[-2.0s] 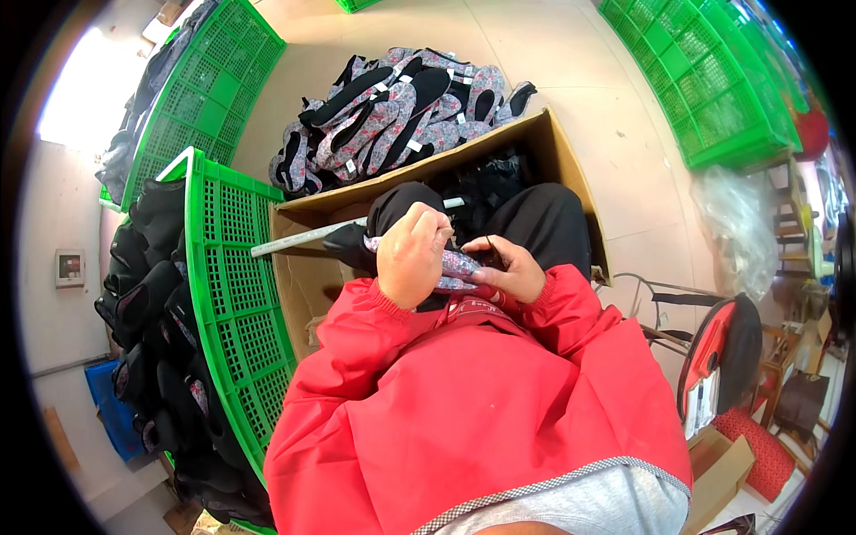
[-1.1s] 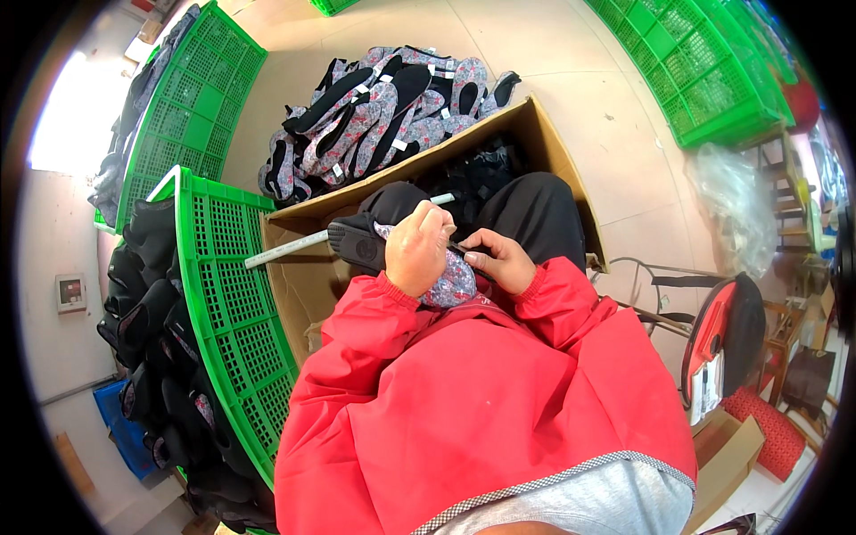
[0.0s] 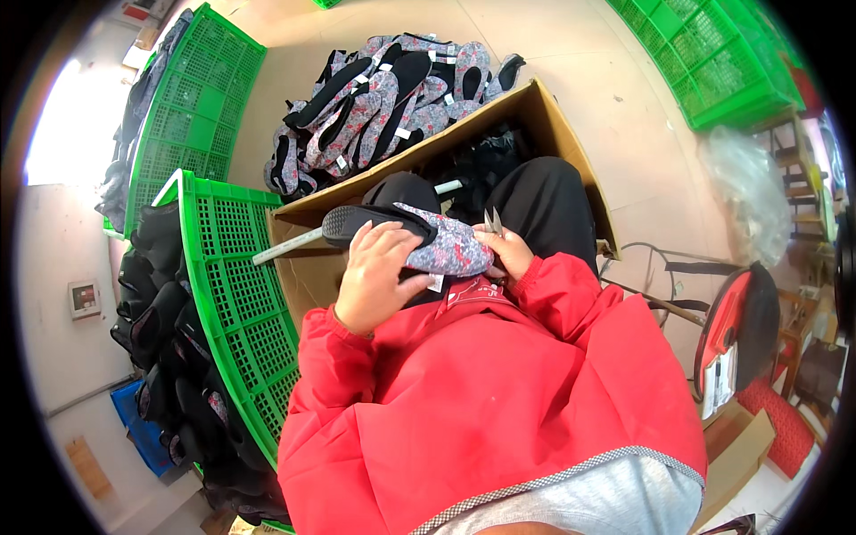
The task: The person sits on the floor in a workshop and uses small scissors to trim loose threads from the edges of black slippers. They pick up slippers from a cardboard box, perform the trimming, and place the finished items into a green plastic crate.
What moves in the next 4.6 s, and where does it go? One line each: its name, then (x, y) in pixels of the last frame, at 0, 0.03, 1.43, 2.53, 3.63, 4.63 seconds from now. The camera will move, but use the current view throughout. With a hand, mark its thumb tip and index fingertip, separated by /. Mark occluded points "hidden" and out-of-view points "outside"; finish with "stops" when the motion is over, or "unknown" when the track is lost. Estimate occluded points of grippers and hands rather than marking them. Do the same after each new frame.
black slipper with floral lining: (412, 241) (412, 240) (432, 231) (421, 241) (458, 267) (429, 257)
small thread scissors: (494, 223) (493, 224) (487, 213) (527, 184) (482, 260) (435, 245)
left hand: (421, 269)/(419, 241) (422, 267)/(422, 238) (439, 246)/(429, 226) (433, 261)/(433, 234) (443, 248)/(449, 249) (408, 273)/(401, 271)
right hand: (479, 232)/(474, 230) (480, 232)/(474, 231) (469, 214)/(474, 209) (522, 184)/(504, 197) (474, 295)/(468, 268) (418, 261)/(424, 252)

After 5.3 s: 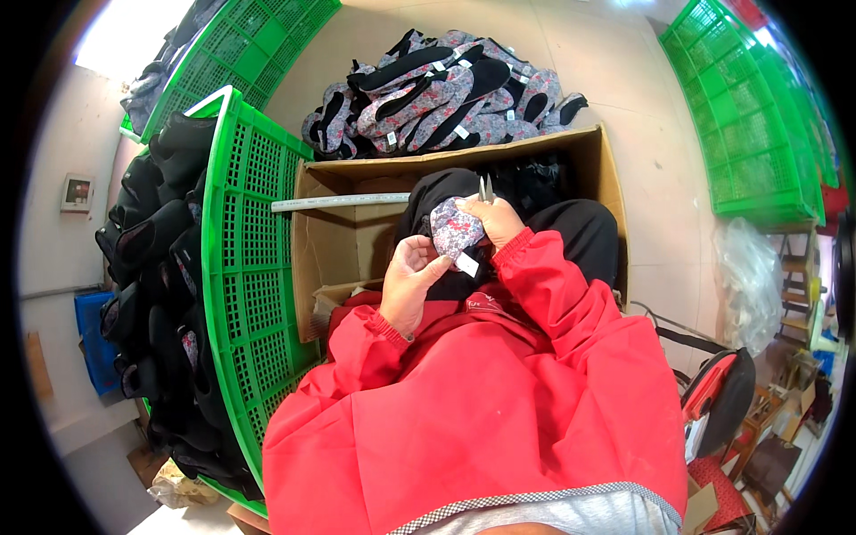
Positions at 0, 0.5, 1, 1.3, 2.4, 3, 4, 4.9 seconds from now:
black slipper with floral lining: (455, 234) (460, 231) (450, 241) (447, 247) (434, 243) (437, 272) (427, 269) (421, 254)
small thread scissors: (486, 191) (493, 192) (491, 212) (494, 225) (485, 238) (470, 252) (454, 253) (445, 242)
left hand: (445, 257)/(431, 242) (458, 251)/(437, 238) (440, 261)/(430, 253) (421, 265)/(413, 268) (399, 245)/(398, 241) (399, 265)/(424, 231) (416, 233)/(410, 226) (392, 216)/(392, 194)
right hand: (459, 199)/(456, 205) (467, 199)/(463, 203) (464, 211)/(466, 213) (467, 228)/(461, 228) (468, 245)/(461, 238) (456, 259)/(469, 250) (447, 265)/(454, 254) (438, 264)/(442, 250)

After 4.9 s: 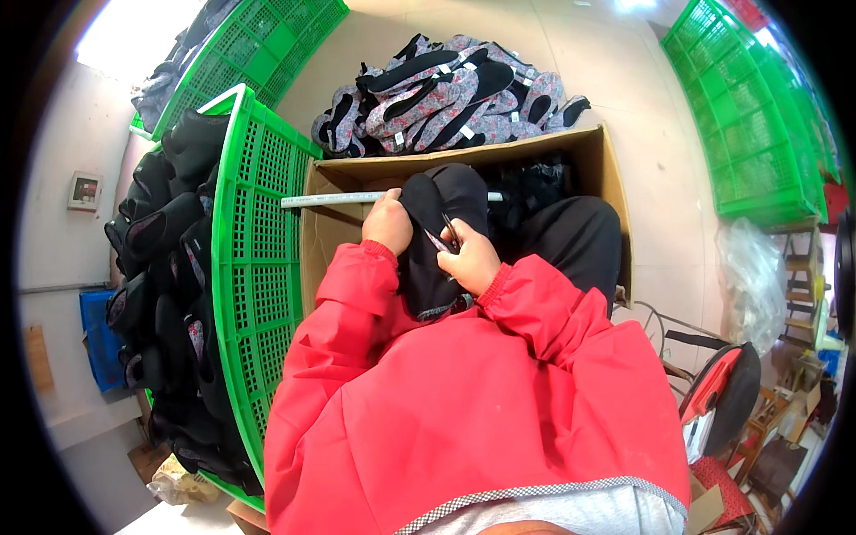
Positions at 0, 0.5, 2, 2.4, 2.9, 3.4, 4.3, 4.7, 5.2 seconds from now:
black slipper with floral lining: (428, 247) (427, 251) (437, 235) (437, 235) (436, 233) (442, 235) (444, 241) stops
small thread scissors: (451, 234) (453, 237) (513, 242) (514, 239) (527, 236) (523, 253) stops
left hand: (400, 211)/(400, 191) (397, 217)/(401, 198) (480, 253)/(487, 223) (483, 254)/(490, 224) (492, 252)/(499, 228) (496, 248)/(503, 230) (492, 227)/(494, 225) (494, 254)/(508, 244) (506, 237)/(507, 233)
right hand: (444, 256)/(448, 242) (440, 257)/(446, 246) (510, 256)/(512, 233) (507, 253)/(510, 231) (528, 248)/(526, 225) (531, 260)/(521, 240) (527, 262)/(513, 250) stops

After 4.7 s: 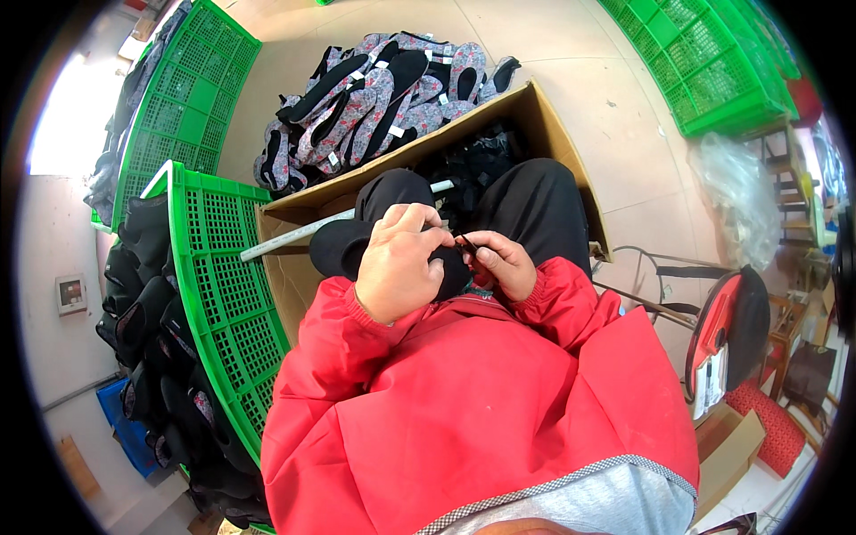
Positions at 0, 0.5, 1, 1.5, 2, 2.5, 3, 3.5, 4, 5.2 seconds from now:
small thread scissors: (467, 246) (468, 248) (460, 252) (459, 251) (457, 250) (475, 253) (484, 243) (492, 233) (483, 239) (454, 231)
left hand: (436, 258)/(447, 244) (444, 236)/(443, 232) (444, 231)/(445, 229) (447, 233)/(446, 228) (456, 217)/(454, 213) (466, 134)/(462, 131) (425, 231)/(411, 230) (426, 251)/(444, 245) (453, 251)/(458, 249) (445, 235)/(451, 245)
right hand: (481, 250)/(463, 241) (480, 253)/(462, 244) (468, 260)/(457, 251) (466, 260)/(456, 252) (468, 258)/(456, 252) (465, 270)/(462, 244) (469, 259)/(461, 242) (477, 249)/(469, 230) (459, 257)/(470, 232) (439, 239)/(451, 231)

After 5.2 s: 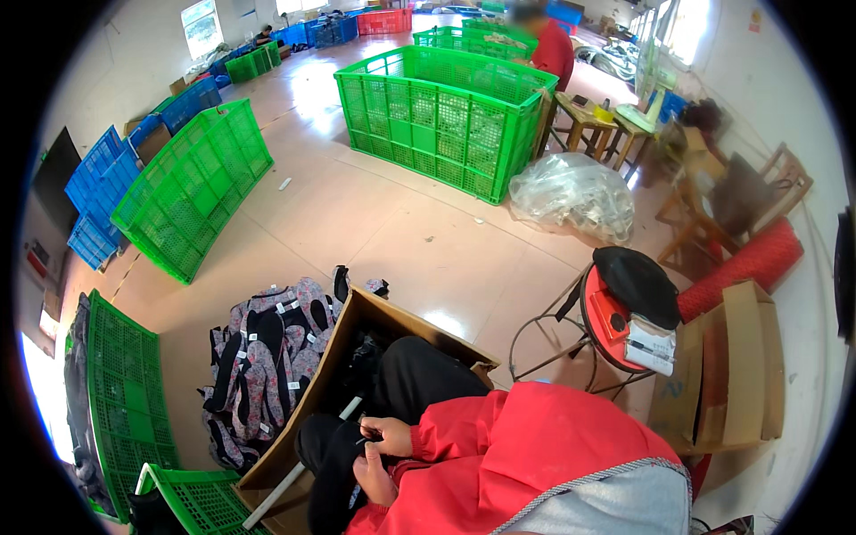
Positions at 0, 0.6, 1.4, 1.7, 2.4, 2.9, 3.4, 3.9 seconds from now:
black slipper with floral lining: (337, 479) (341, 479) (342, 481) (339, 486) (286, 505) (338, 470) (349, 491) (362, 481)
small thread scissors: (370, 436) (371, 439) (381, 443) (381, 446) (385, 424) (371, 422) (374, 441) (373, 437)
left hand: (364, 443)/(377, 445) (378, 444)/(387, 450) (360, 449)/(384, 468) (365, 454)/(379, 461) (330, 496)/(324, 480) (339, 518)/(339, 520) (368, 501)/(363, 492) (397, 468)/(402, 472)
right hand: (364, 447)/(369, 437) (371, 446)/(373, 440) (373, 460)/(376, 446) (372, 465)/(376, 452) (373, 436)/(365, 432) (367, 425)/(351, 425) (376, 452)/(354, 447) (372, 439)/(368, 443)

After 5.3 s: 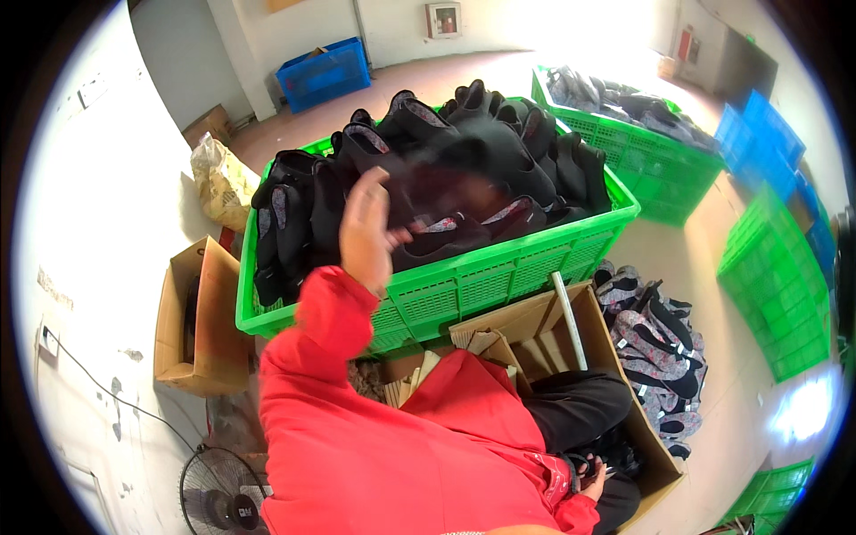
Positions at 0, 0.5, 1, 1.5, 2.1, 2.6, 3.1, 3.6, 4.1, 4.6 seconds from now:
black slipper with floral lining: (448, 171) (429, 189) (429, 189) (429, 189) (429, 189) hidden hidden hidden hidden hidden
black slipper with floral lining: (297, 174) (310, 128) (322, 152) (333, 139) (333, 139) hidden hidden hidden hidden hidden
inside-out floral slipper: (621, 288) (621, 288) (621, 288) (621, 288) (621, 288) (621, 288) (621, 288) (617, 289) (621, 292) (613, 374)
left hand: (379, 192)/(391, 177) (306, 127)/(291, 128) (325, 161)/(310, 157) (361, 146)/(339, 133) (410, 174)/(397, 149) (487, 173)/(491, 146) (601, 334)/(612, 321) (592, 295)/(597, 290) (613, 296)/(614, 283) (611, 363)/(618, 354)
right hand: (609, 465)/(601, 459) (598, 468)/(592, 463) (591, 474)/(586, 471) (590, 466)/(584, 462) (583, 468)/(580, 462) (576, 462)/(573, 455) (573, 464)/(571, 457) (575, 462)/(572, 454) (574, 460)/(572, 453) (594, 465)/(598, 455)

